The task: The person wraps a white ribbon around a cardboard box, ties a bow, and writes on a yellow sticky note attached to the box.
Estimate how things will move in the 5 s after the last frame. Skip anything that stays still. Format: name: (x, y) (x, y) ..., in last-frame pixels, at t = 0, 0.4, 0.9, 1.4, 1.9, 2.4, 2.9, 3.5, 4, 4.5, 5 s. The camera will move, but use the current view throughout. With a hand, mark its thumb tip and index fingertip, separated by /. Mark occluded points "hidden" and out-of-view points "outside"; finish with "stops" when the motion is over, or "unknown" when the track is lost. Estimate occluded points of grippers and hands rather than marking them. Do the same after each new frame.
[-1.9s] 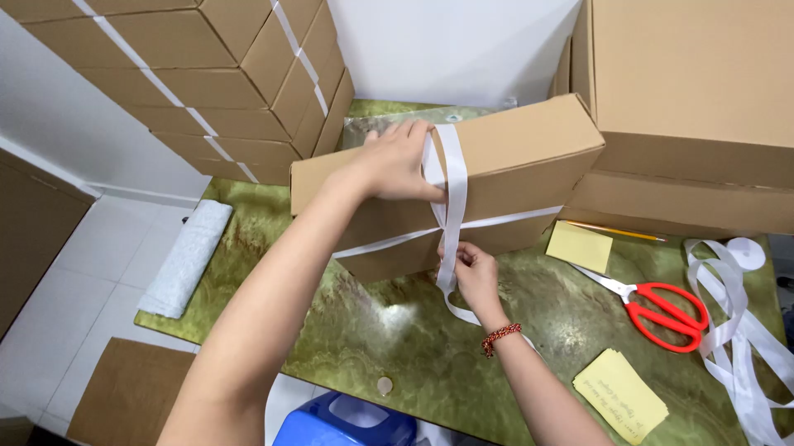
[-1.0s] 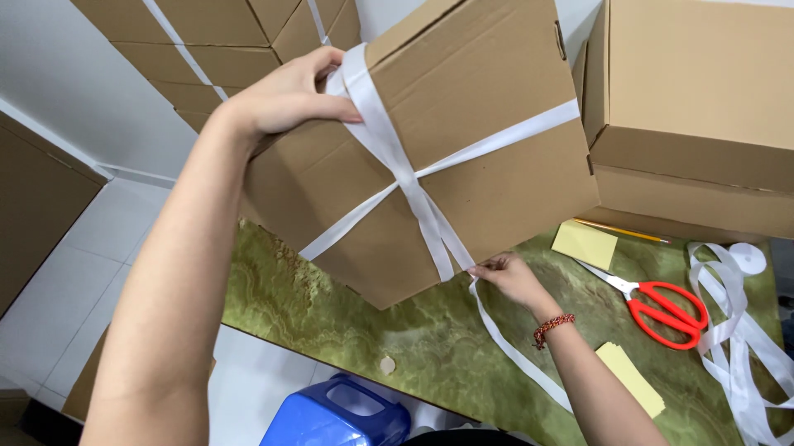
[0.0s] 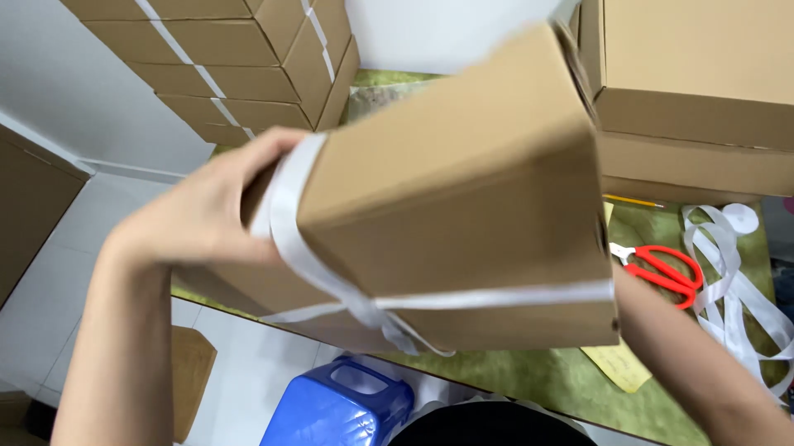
flat brown cardboard box: (428, 223) (453, 340) (440, 322) (440, 290) (442, 281) stops
white ribbon length: (362, 305) (399, 332) (437, 322) (435, 271) (434, 272) (429, 273) (440, 279) stops
left hand: (287, 257)/(328, 147) (380, 389)/(400, 275) (401, 384)/(428, 332) (433, 368)/(443, 360) (444, 371)/(445, 351) (442, 331)/(445, 309) (438, 313)/(432, 284) (447, 245)/(445, 227) (411, 150)/(395, 133) (448, 274)/(440, 271) (448, 267)/(443, 267)
right hand: (490, 243)/(464, 237) (481, 224)/(443, 230) (422, 228)/(407, 221) (417, 242)/(405, 234) (418, 240)/(409, 232) (423, 265)/(414, 256) (442, 288)/(431, 275) (425, 290)/(429, 283) stops

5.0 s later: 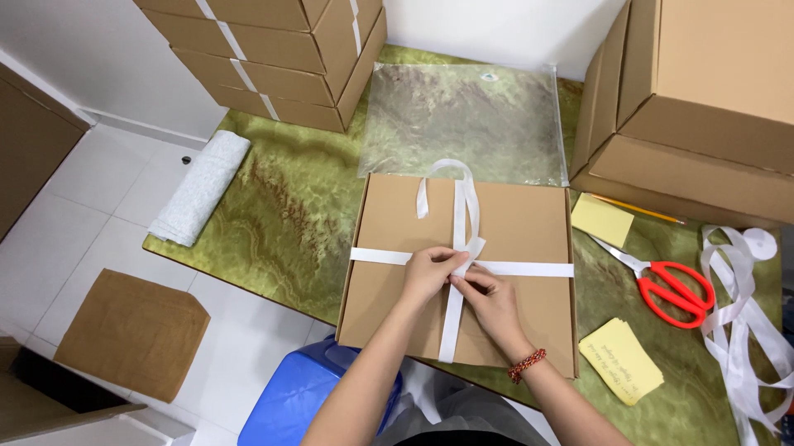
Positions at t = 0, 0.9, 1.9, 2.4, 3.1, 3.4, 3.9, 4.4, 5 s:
left hand: (468, 256)/(461, 255) (460, 255)/(456, 255) (448, 250)/(447, 252) (451, 250)/(450, 250) (452, 252)/(451, 253) (451, 252)/(449, 252) (450, 248)/(450, 249) stops
right hand: (450, 280)/(449, 274) (452, 280)/(453, 275) (459, 205)/(458, 184) (468, 178)/(464, 175) (472, 173)/(470, 170) (464, 174)/(458, 173) (464, 254)/(460, 244) (443, 322)/(437, 314) (434, 327)/(430, 319)

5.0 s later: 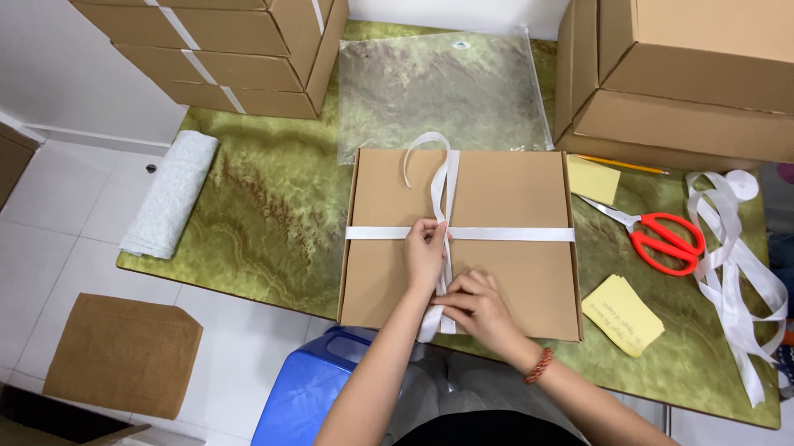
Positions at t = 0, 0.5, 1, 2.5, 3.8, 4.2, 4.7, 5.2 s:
left hand: (441, 223)/(442, 226) (438, 227)/(439, 230) (443, 225)/(443, 231) (450, 229)/(449, 230) (458, 229)/(451, 232) (456, 228)/(451, 229) (453, 225)/(452, 227) (445, 225)/(445, 227)
right hand: (441, 309)/(436, 302) (453, 169)/(459, 150) (461, 157)/(455, 152) (450, 265)/(447, 265) (457, 159)/(451, 158) (461, 153)/(455, 151) (451, 197)/(448, 197) (454, 255)/(450, 254)

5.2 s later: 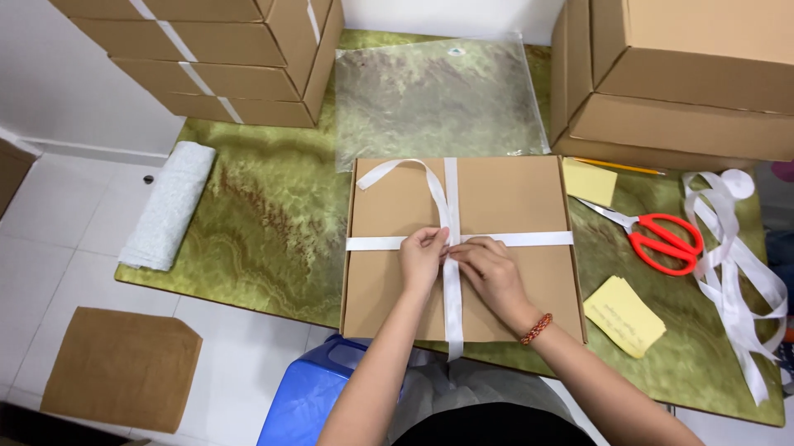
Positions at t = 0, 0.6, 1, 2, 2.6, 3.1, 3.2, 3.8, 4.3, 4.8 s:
left hand: (446, 231)/(446, 232) (460, 240)/(449, 231) (437, 235)/(434, 226) (472, 236)/(459, 229) (462, 242)/(454, 232) stops
right hand: (456, 260)/(452, 260) (461, 265)/(453, 257) (359, 236)/(364, 234) (424, 182)/(430, 179) (435, 205)/(441, 204) (512, 196)/(512, 197) (534, 206)/(542, 199) (463, 230)/(464, 230) (463, 229)/(468, 230) (465, 242)/(467, 246)

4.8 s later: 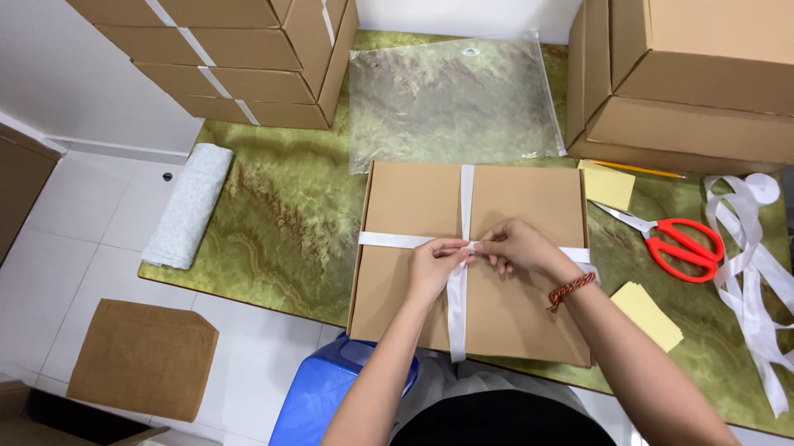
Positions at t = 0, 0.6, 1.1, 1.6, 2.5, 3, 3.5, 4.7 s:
left hand: (469, 253)/(467, 241) (456, 262)/(453, 256) (449, 246)/(449, 243) (459, 255)/(455, 252) (473, 250)/(466, 252) (455, 225)/(455, 237) (473, 171)/(467, 178) (475, 140)/(472, 143)
right hand: (477, 249)/(478, 252) (482, 248)/(481, 252) (491, 243)/(491, 251) (473, 211)/(475, 214) (450, 209)/(454, 211) (457, 202)/(458, 204) (456, 201)/(457, 204) (450, 207)/(455, 212)

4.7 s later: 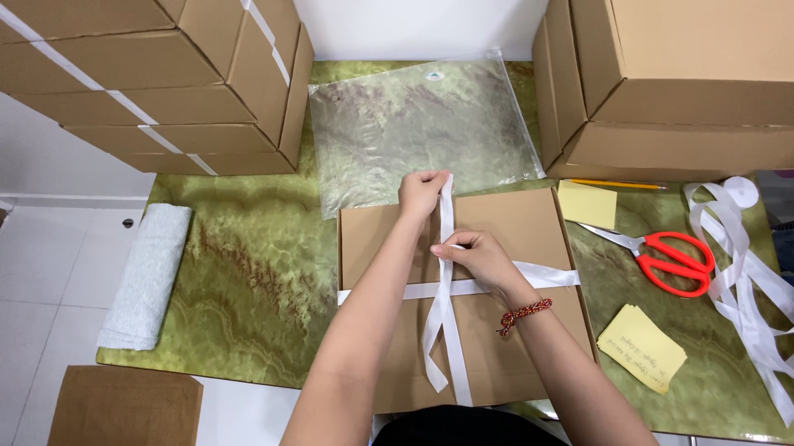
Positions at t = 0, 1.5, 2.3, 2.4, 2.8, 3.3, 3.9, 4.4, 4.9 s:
white ribbon length: (445, 286) (444, 275) (436, 276) (435, 276) (431, 273) (433, 272) (435, 272) (444, 277) (478, 271)
left hand: (449, 175)/(447, 177) (432, 223)/(434, 229) (415, 351)/(404, 350) (402, 350)/(391, 349) (416, 298)/(397, 266) (434, 271)/(426, 268) (435, 278)/(431, 279) (442, 282)/(438, 284) (473, 279)/(472, 282)
right hand: (432, 257)/(438, 262) (429, 245)/(431, 247) (430, 242)/(433, 243) (430, 241)/(433, 243) (426, 243)/(428, 245) (429, 239)/(433, 241) (434, 243)/(439, 244) (472, 286)/(478, 290) (500, 263)/(506, 261)

